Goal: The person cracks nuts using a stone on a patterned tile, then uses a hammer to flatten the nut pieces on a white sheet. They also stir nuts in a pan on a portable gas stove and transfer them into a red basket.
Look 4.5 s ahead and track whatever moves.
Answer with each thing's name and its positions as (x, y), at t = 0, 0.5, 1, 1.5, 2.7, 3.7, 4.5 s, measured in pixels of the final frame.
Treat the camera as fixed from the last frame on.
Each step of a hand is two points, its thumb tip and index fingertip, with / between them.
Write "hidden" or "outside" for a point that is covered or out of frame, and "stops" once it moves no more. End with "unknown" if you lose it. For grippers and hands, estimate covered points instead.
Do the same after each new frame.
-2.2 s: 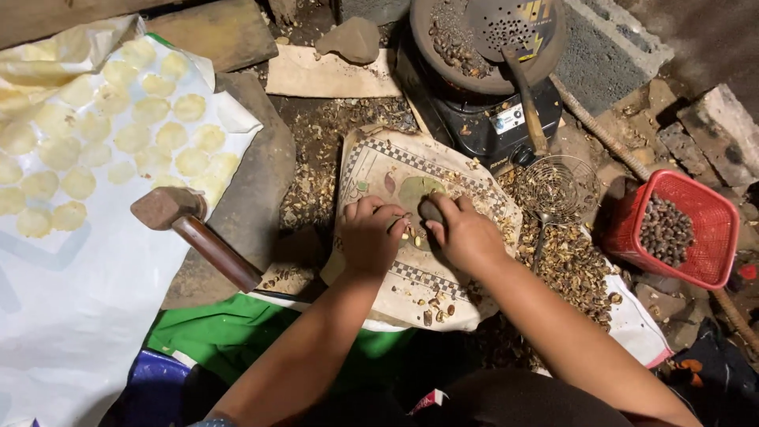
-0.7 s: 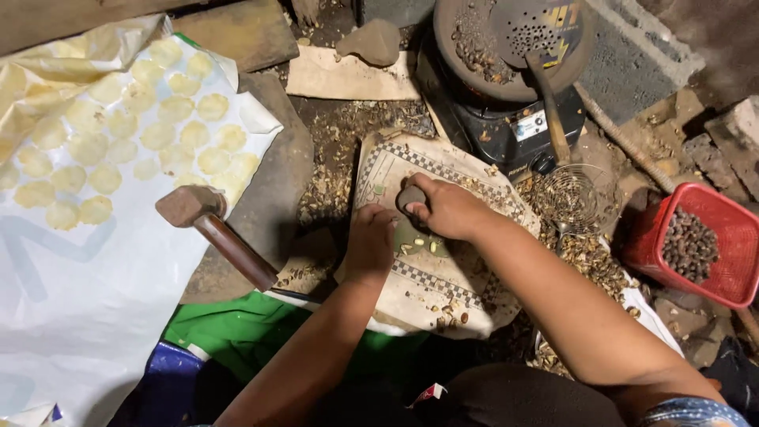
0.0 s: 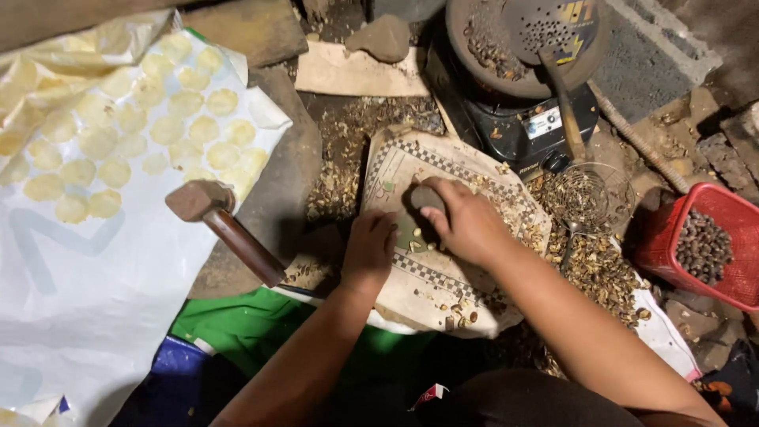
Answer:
round grey stone: (427, 198) (423, 215) (420, 195) (400, 202) (484, 189) stops
handful of pale shelled nut kernels: (421, 242) (421, 242) (421, 242) (421, 242) (421, 242) (401, 223) (390, 239)
left hand: (398, 230)/(396, 219) (412, 225)/(403, 214) (395, 215)/(397, 212) (387, 219)/(387, 190) (401, 233)/(403, 213) (395, 227)/(400, 215) (387, 223)/(396, 218)
right hand: (429, 212)/(428, 181) (428, 230)/(427, 204) (423, 209)/(426, 186) (402, 217)/(401, 186) (449, 248)/(450, 241) (425, 244)/(423, 241) (412, 231)/(416, 229)

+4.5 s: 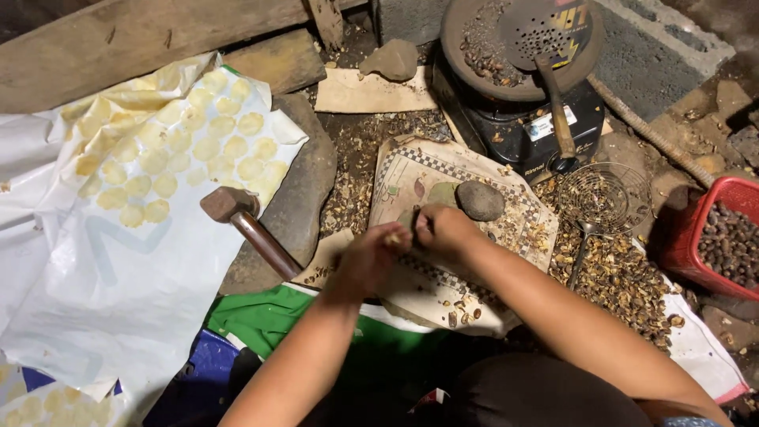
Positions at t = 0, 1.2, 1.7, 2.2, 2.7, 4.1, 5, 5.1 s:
square-headed hammer with brown handle: (247, 225) (224, 166) (171, 173) (221, 197) (173, 182) (224, 198) (221, 198) (193, 183)
handful of pale shelled nut kernels: (395, 240) (172, 204) (168, 213) (168, 213) (168, 213) hidden hidden hidden
left hand: (394, 227)/(403, 222) (183, 204)/(178, 196) (247, 216)/(243, 207) (176, 209)/(173, 200) (244, 214)/(235, 207) (183, 211)/(169, 202) (177, 223)/(159, 214) (165, 219)/(154, 211)
right hand: (417, 233)/(421, 232) (245, 175)/(275, 160) (223, 189)/(241, 186) (246, 212)/(276, 200) (224, 197)/(248, 223) (251, 212)/(270, 193) (244, 211)/(268, 184) (224, 196)/(249, 176)

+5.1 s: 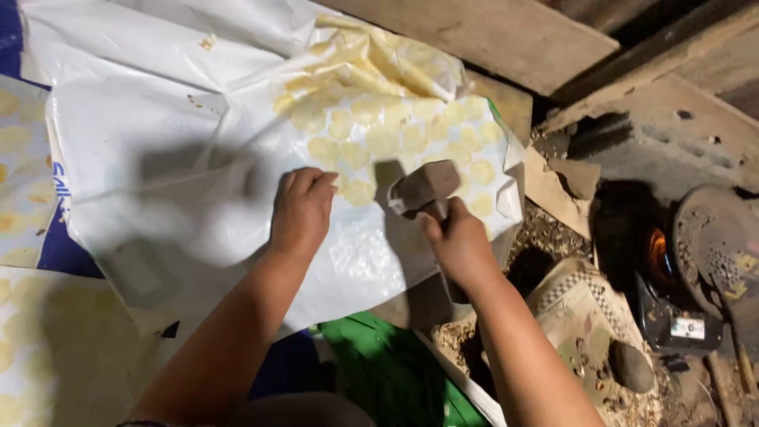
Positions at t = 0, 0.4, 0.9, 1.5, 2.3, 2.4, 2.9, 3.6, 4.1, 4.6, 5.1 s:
square-headed hammer with brown handle: (433, 205) (426, 220) (396, 239) (420, 236) (403, 210) (410, 226) (441, 305) (425, 276) (533, 221) (454, 235) (450, 230)
white plastic sheet with flattened yellow chips: (279, 172) (279, 172) (279, 172) (279, 172) (279, 172) (279, 172) (301, 192) (312, 190) (282, 184) stops
left hand: (337, 190)/(336, 177) (352, 216)/(348, 209) (326, 203)/(324, 193) (345, 213)/(346, 198) (324, 224)/(318, 201) (321, 220)/(320, 210) (373, 256)/(372, 251) (367, 218)/(365, 169) (400, 203)/(384, 159) (398, 201)/(380, 156) (359, 205)/(334, 160)
right hand: (421, 221)/(443, 215) (415, 231)/(434, 235) (389, 256)/(414, 245) (406, 248)/(415, 267) (394, 227)/(417, 220) (400, 244)/(424, 240) (433, 319)/(456, 322) (420, 293)/(440, 285) (501, 226)/(520, 231) (443, 250)/(469, 246) (440, 240)/(471, 234)

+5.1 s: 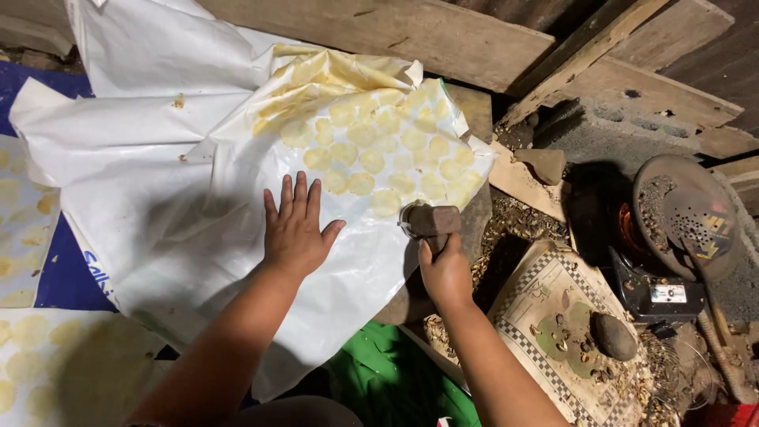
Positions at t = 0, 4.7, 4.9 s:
square-headed hammer with brown handle: (434, 234) (430, 258) (430, 258)
right hand: (426, 244)/(455, 235) (725, 382)/(721, 371) (730, 387)/(724, 371)

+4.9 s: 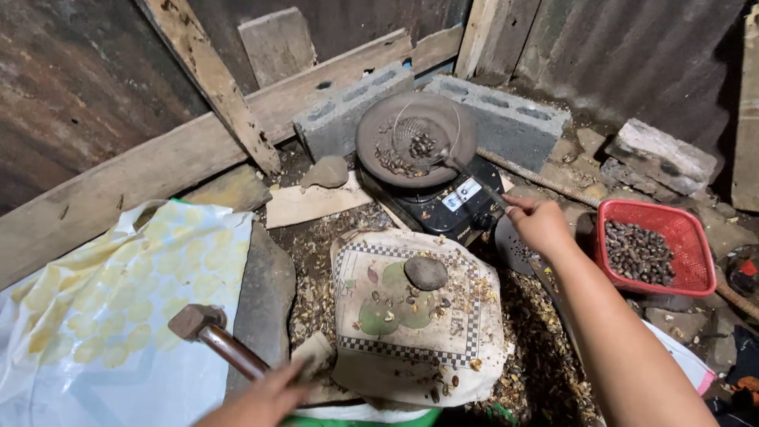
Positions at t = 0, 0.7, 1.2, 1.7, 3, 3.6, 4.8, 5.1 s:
round grey stone: (426, 273) (426, 273) (426, 273) (426, 273) (417, 286) (401, 289) (414, 305) (391, 298)
wire mesh skimmer with long handle: (438, 148) (443, 148) (406, 150) (368, 152) (317, 185) stops
left hand: (308, 410)/(316, 362) (402, 318)/(404, 307) (403, 302)/(354, 264) (382, 302)/(373, 291) (377, 300)/(376, 298) (375, 308)/(370, 295) (382, 310)/(378, 299) (376, 306)/(369, 286)
right hand: (514, 212)/(508, 202) (520, 211)/(512, 201) (560, 315)/(534, 288) (460, 195)/(463, 171) (401, 293)/(407, 274) (388, 300)/(388, 275) (399, 315)/(402, 291) (384, 308)/(379, 282)

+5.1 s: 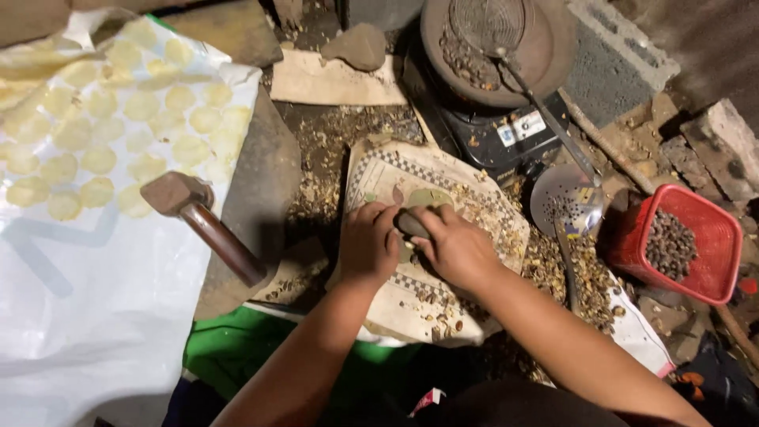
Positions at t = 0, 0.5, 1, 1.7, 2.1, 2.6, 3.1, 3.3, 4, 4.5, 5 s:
round grey stone: (413, 224) (425, 218) (421, 203) (414, 209) (422, 204) (407, 219) (411, 211) (404, 209) (394, 218) (399, 216) (407, 219)
left hand: (400, 231)/(399, 208) (401, 224)/(398, 216) (395, 228)/(393, 219) (398, 226)/(390, 205) (390, 225)/(389, 215) (397, 231)/(391, 215) (380, 226)/(381, 215) (382, 224)/(380, 212) (385, 220)/(389, 210) (389, 232)/(381, 223) (393, 226)/(387, 218)
right hand: (418, 239)/(418, 208) (427, 233)/(428, 205) (422, 216)/(425, 189) (419, 231)/(422, 205) (424, 219)/(429, 198) (416, 234)/(415, 202) (414, 225)/(418, 203) (411, 225)/(411, 201) (403, 232)/(397, 213) (411, 234)/(407, 201) (412, 233)/(418, 207)

